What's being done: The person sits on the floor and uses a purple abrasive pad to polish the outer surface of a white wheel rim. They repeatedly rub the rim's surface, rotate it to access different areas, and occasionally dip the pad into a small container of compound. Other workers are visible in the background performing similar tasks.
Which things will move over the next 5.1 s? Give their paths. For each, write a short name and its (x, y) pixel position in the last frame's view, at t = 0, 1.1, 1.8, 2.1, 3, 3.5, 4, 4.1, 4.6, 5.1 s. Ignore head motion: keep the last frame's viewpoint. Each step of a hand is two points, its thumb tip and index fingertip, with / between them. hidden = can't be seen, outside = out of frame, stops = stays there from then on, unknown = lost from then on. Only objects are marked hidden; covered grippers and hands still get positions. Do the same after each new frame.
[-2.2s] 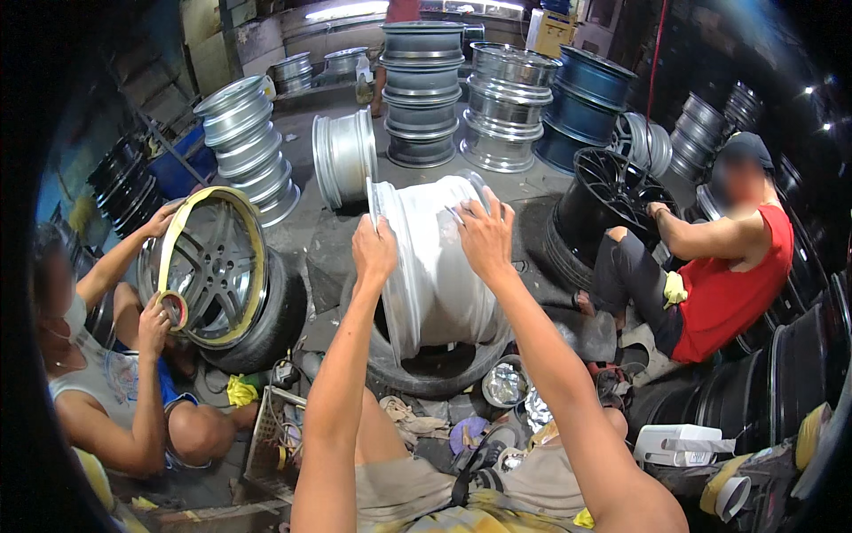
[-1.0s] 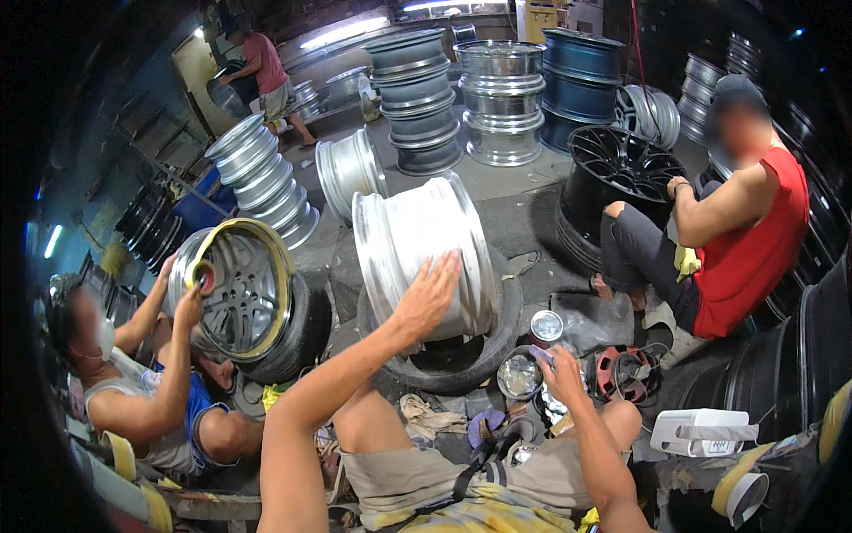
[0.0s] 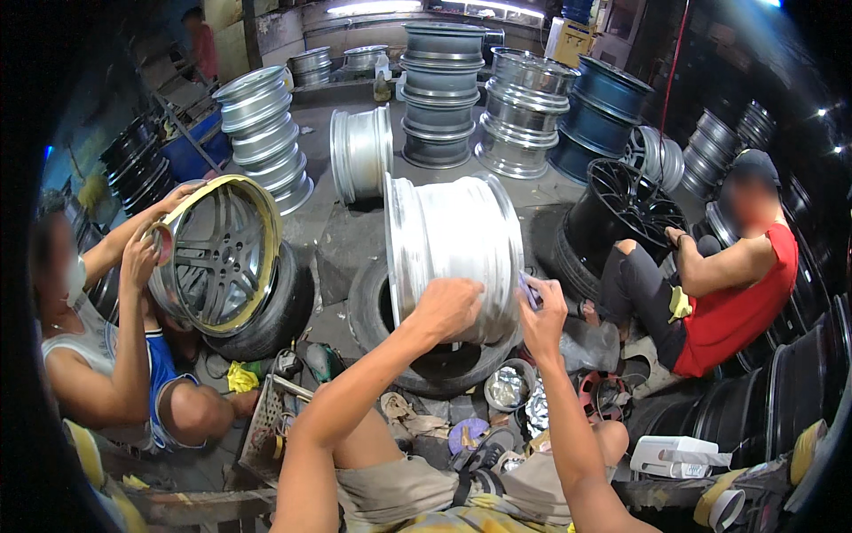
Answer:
purple abrasive pad: (527, 290) (508, 350) (550, 309) (524, 317) (535, 305) (528, 313) (507, 317) (475, 315) (455, 303) (447, 279)
left hand: (474, 296)/(479, 284) (405, 334)/(404, 340) (393, 265)/(391, 289) (407, 315)/(405, 330) (446, 312)/(438, 280) (441, 333)/(447, 288) (428, 272)/(421, 267) (401, 233)/(392, 228) (393, 230)/(399, 254) (391, 233)/(396, 257)
right hand: (521, 292)/(525, 280) (503, 350)/(507, 344) (546, 301)/(541, 300) (518, 317)/(514, 314) (529, 310)/(532, 297) (521, 318)/(529, 327) (505, 330)/(507, 310) (481, 332)/(477, 305) (466, 317)/(456, 291) (457, 299)/(450, 275)

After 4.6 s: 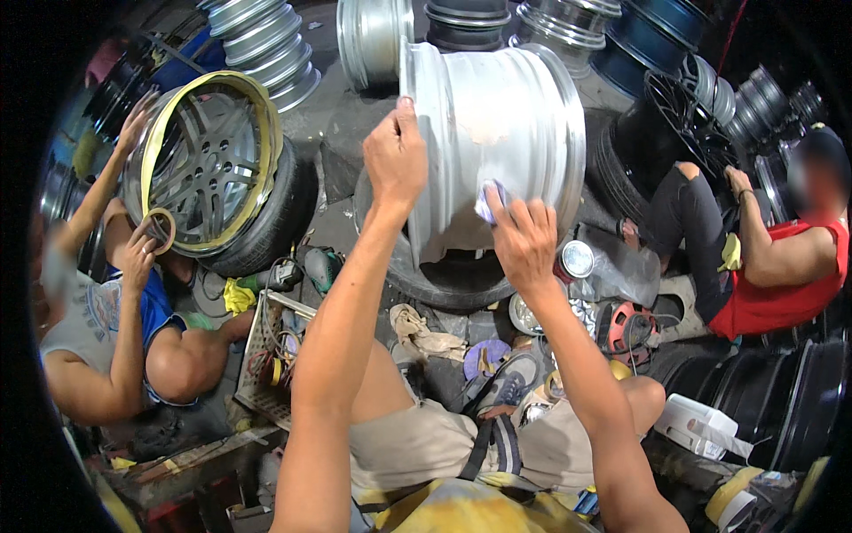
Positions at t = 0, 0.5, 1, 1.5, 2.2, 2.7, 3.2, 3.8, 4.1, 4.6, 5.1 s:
purple abrasive pad: (489, 201) (480, 169) (498, 208) (485, 168) (474, 185) (484, 206) (470, 172) (479, 216) (475, 217) (476, 223) (469, 178)
left hand: (409, 99)/(416, 132) (406, 102)/(412, 137) (405, 103)/(411, 136) (402, 101)/(405, 140) (403, 106)/(407, 136) (404, 108)/(411, 138) (401, 111)/(407, 135) (394, 115)/(399, 141) (398, 115)/(403, 137) stops
right hand: (501, 220)/(493, 185) (492, 196)/(485, 163) (506, 220)/(495, 187) (496, 196)/(489, 163) (491, 205)/(479, 174) (491, 216)/(483, 186) (484, 200)/(474, 168) (488, 225)/(477, 193) (488, 226)/(476, 193) (489, 230)/(475, 199) (484, 205)/(474, 170)

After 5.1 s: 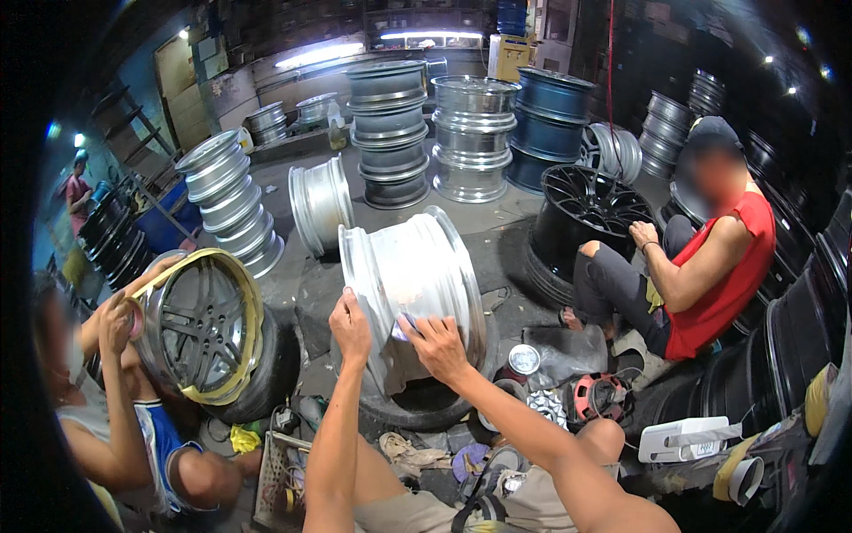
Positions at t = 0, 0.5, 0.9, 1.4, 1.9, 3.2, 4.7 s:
purple abrasive pad: (403, 326) (414, 344) (426, 345) (416, 336) (424, 341) (416, 332) (460, 360)
right hand: (420, 343)/(405, 321) (432, 354)/(415, 335) (437, 350)/(421, 332) (423, 348)/(416, 330) (435, 350)/(420, 333) (422, 345)/(417, 325) (457, 359)/(452, 358)

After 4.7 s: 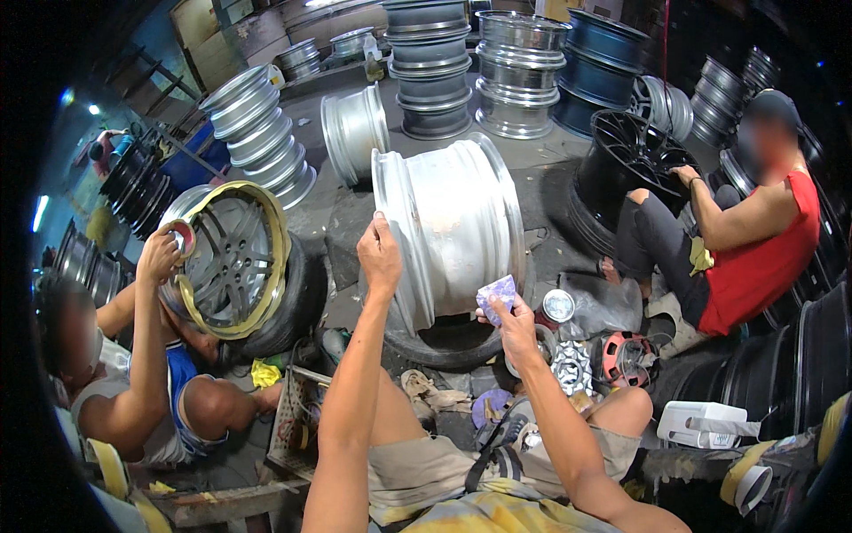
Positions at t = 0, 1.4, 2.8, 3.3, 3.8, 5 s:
purple abrasive pad: (497, 298) (475, 268) (462, 256) (467, 288) (488, 282) (485, 396)
right hand: (494, 297)/(489, 295) (461, 265)/(482, 278) (449, 256)/(470, 271) (452, 278)/(471, 289) (480, 275)/(496, 295) (467, 407)/(471, 400)

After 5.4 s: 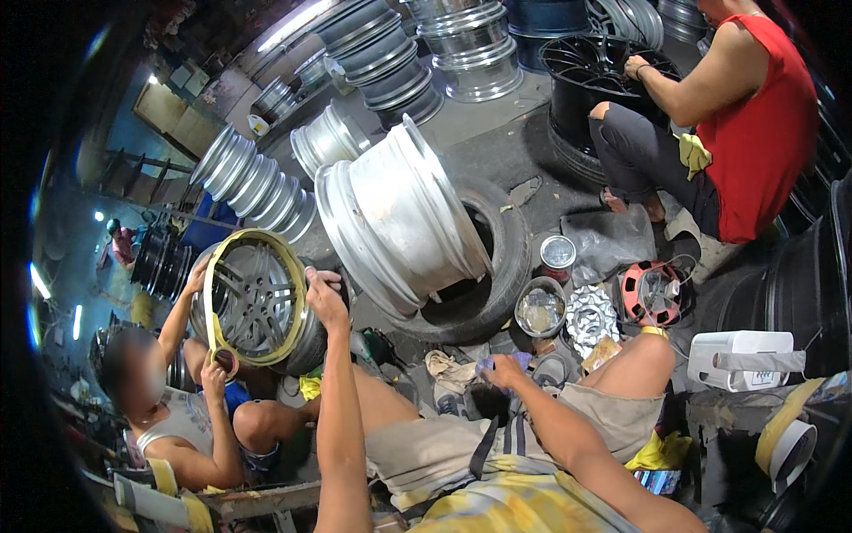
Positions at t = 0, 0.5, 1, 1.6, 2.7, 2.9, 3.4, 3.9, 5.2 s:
purple abrasive pad: (495, 365) (514, 369) (502, 363) (490, 318) (467, 238) (457, 229) (456, 223) (465, 232) (448, 221)
left hand: (307, 269)/(337, 280) (446, 295)/(445, 281) (464, 268)/(459, 228) (439, 239)/(433, 242) (329, 181)/(329, 200) (325, 187)/(325, 204) (328, 182)/(329, 201) stops
right hand: (481, 373)/(490, 363) (498, 373)/(507, 362) (490, 369)/(503, 357) (482, 320)/(488, 314) (468, 241)/(464, 230) (460, 236)/(456, 225) (460, 228)/(456, 217) (473, 240)/(465, 227) (455, 230)/(446, 220)

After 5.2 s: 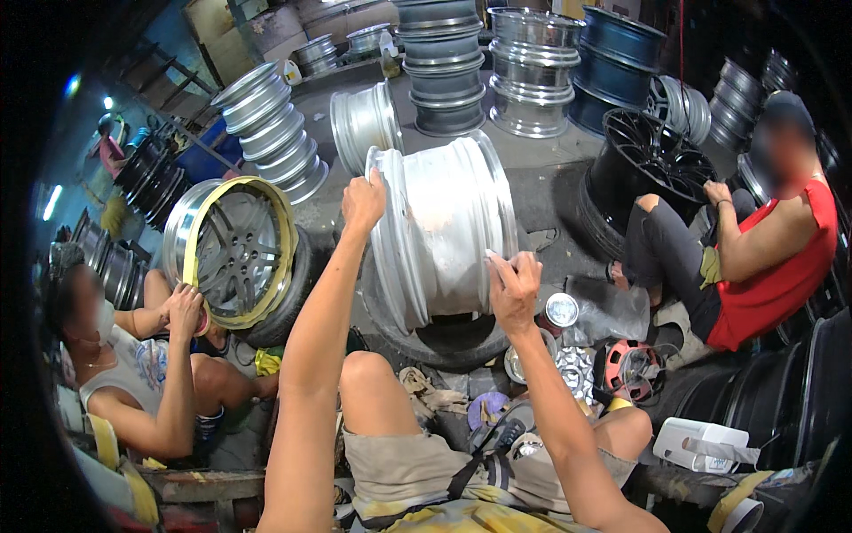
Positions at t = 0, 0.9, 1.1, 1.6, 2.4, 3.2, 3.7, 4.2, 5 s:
purple abrasive pad: (491, 257) (487, 411) (495, 412) (496, 413) hidden (487, 322) (493, 292) (494, 304) (503, 296)
left hand: (376, 167)/(369, 187) (384, 263)/(384, 276) (371, 290)/(367, 304) (348, 231)/(353, 240) (303, 335)/(329, 325) (461, 308)/(460, 302) (469, 287)/(462, 287) (483, 297)/(483, 296) (497, 305)/(500, 293)
right hand: (493, 268)/(490, 256) (487, 419)/(490, 406) (488, 431)/(490, 418) (489, 431)/(495, 426) (482, 431)/(486, 420) (488, 324)/(482, 317) (508, 314)/(507, 313) (501, 312)/(502, 307) (505, 309)/(507, 299)

